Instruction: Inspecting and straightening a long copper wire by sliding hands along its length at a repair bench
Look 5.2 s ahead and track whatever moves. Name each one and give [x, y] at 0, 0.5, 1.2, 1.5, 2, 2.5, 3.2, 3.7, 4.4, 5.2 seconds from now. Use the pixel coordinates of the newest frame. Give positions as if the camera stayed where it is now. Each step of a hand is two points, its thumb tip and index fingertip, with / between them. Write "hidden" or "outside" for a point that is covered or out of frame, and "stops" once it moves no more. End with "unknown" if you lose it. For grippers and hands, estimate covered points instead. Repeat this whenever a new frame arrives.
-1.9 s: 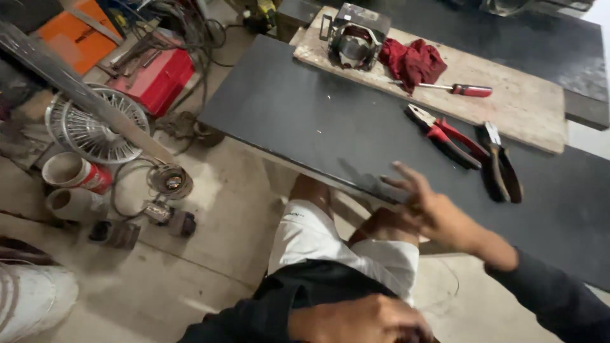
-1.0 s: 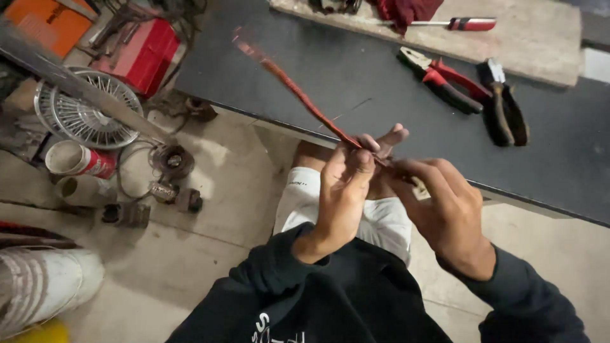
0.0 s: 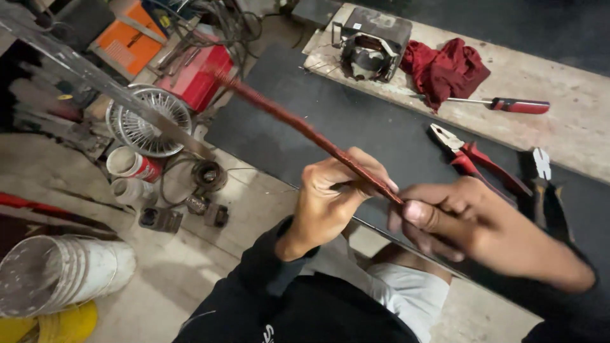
long coiled copper wire: [319, 140] [310, 136] [310, 140] [309, 152] [296, 168] [313, 135] [295, 175] [296, 165] [296, 167] [291, 161]
left hand: [386, 179]/[394, 191] [383, 170]/[392, 164] [369, 180]/[378, 184] [367, 181]/[376, 175] [360, 181]/[372, 180] [363, 190]/[376, 196] [355, 185]/[363, 192] [357, 197]/[378, 206] [354, 185]/[362, 193] [357, 187]/[365, 187]
right hand: [402, 209]/[395, 244] [404, 196]/[419, 180] [396, 209]/[396, 228] [396, 193]/[402, 220] [389, 196]/[385, 183] [390, 222]/[382, 245] [381, 209]/[376, 198] [381, 219]/[379, 248] [365, 247]/[374, 203] [374, 210]/[379, 193]

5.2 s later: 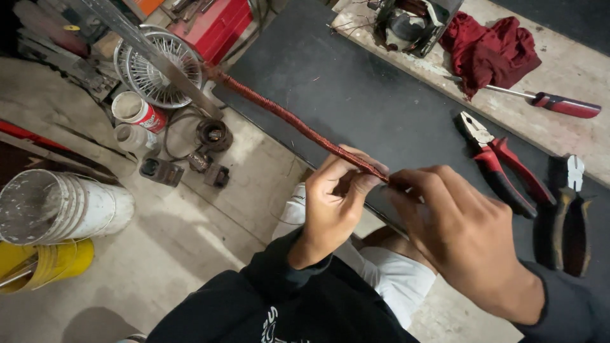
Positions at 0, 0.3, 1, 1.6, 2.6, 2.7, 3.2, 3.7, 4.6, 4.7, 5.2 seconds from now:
long coiled copper wire: [307, 131] [306, 137] [314, 140] [306, 138] [316, 120] [312, 130] [310, 123] [310, 123] [333, 114] [328, 122] [311, 128]
left hand: [377, 170]/[384, 171] [367, 167]/[381, 177] [376, 171]/[380, 170] [374, 178]/[385, 172] [375, 174]/[377, 171] [376, 172]/[378, 170] [366, 168]/[375, 176] [370, 167]/[378, 170] [365, 173]/[374, 185] [368, 172]/[379, 178] [363, 167]/[377, 165]
right hand: [390, 198]/[399, 180] [373, 237]/[392, 190] [387, 213]/[391, 182] [384, 212]/[394, 187] [380, 212]/[391, 186] [386, 198]/[392, 182] [387, 201]/[384, 216] [381, 198]/[386, 168] [382, 198]/[378, 224] [385, 193]/[375, 217] [384, 191]/[388, 178]

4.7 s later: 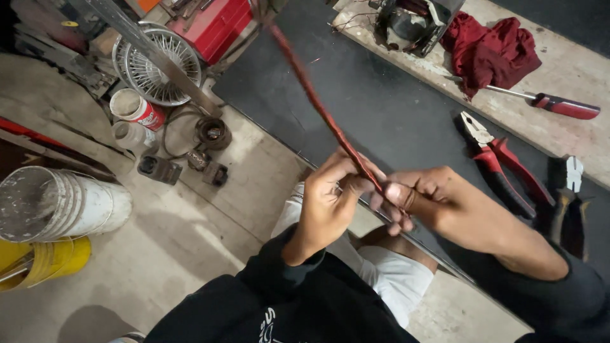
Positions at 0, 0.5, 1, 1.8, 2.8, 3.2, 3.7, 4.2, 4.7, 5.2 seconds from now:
long coiled copper wire: [330, 121] [312, 127] [304, 135] [304, 141] [302, 160] [298, 145] [323, 126] [301, 131] [305, 121] [309, 128]
left hand: [369, 172]/[380, 178] [364, 167]/[378, 165] [362, 170]/[372, 177] [371, 174]/[377, 166] [369, 176]/[375, 170] [365, 171]/[376, 168] [364, 179]/[383, 182] [369, 170]/[376, 166] [361, 170]/[372, 175] [367, 175]/[382, 177]
right hand: [386, 193]/[376, 217] [385, 191]/[389, 178] [380, 196]/[372, 202] [389, 192]/[393, 181] [386, 195]/[395, 182] [390, 188]/[390, 176] [380, 205]/[387, 242] [385, 183]/[387, 173] [387, 199]/[380, 181] [384, 194]/[402, 228]

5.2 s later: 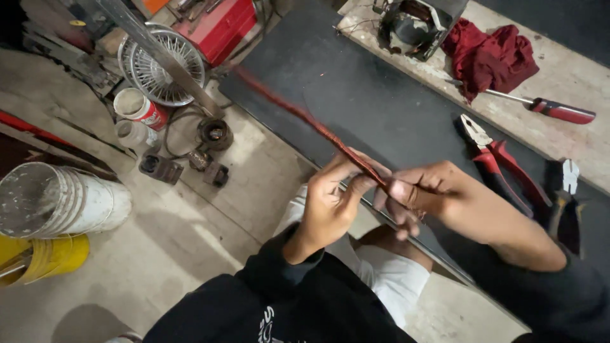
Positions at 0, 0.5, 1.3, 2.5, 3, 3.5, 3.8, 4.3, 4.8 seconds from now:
long coiled copper wire: [316, 126] [302, 140] [310, 132] [301, 131] [301, 132] [318, 128] [313, 149] [306, 138] [306, 130]
left hand: [372, 172]/[386, 176] [366, 165]/[378, 170] [372, 177]/[376, 180] [371, 173]/[379, 172] [364, 170]/[378, 167] [362, 175]/[377, 185] [372, 174]/[383, 172] [367, 168]/[381, 173] [375, 166]/[381, 163]
right hand: [388, 191]/[405, 225] [389, 187]/[384, 175] [388, 199]/[380, 198] [389, 190]/[387, 200] [388, 191]/[388, 175] [387, 205]/[383, 232] [393, 195]/[389, 187] [383, 193]/[384, 201] [388, 191]/[390, 171]

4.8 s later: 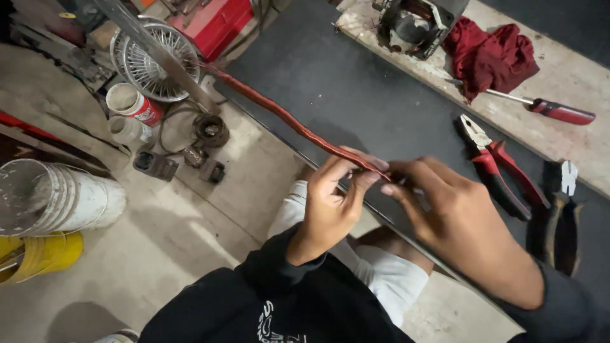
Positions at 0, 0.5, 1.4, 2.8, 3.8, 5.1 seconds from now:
long coiled copper wire: [303, 131] [308, 122] [298, 153] [309, 145] [326, 111] [296, 142]
left hand: [374, 168]/[381, 166] [366, 167]/[379, 174] [369, 168]/[374, 166] [379, 190]/[379, 184] [377, 181]/[393, 173] [378, 188]/[383, 181]
right hand: [387, 194]/[389, 173] [396, 202]/[385, 187] [386, 178]/[386, 170] [401, 199]/[398, 189] [404, 191]/[390, 217] [401, 218]/[394, 193]

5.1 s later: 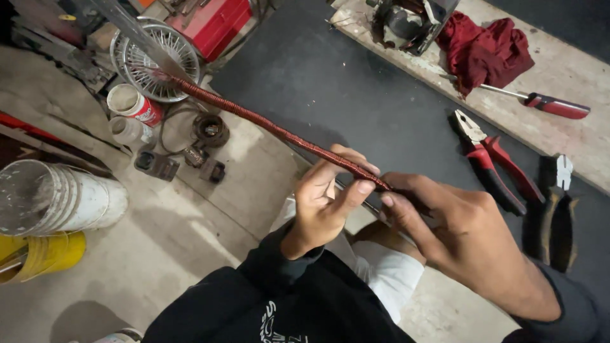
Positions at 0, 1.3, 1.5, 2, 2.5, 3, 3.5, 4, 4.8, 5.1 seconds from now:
long coiled copper wire: [286, 135] [318, 108] [320, 106] [308, 112] [302, 131] [282, 152] [300, 111] [300, 117] [303, 125] [295, 131]
left hand: [367, 180]/[373, 173] [362, 174]/[355, 180] [363, 172]/[353, 176] [352, 180]/[354, 151] [363, 181]/[365, 165] [366, 182]/[334, 171] [359, 174]/[332, 170] [368, 173]/[368, 165] [368, 174]/[385, 167] [367, 179]/[375, 179]
right hand: [390, 210]/[384, 185] [372, 207]/[378, 190] [373, 205]/[379, 189] [378, 208]/[374, 189] [383, 198]/[381, 182] [382, 180]/[386, 169] [364, 212]/[382, 183] [384, 190]/[379, 181] [390, 189]/[381, 190] [382, 189]/[376, 202]

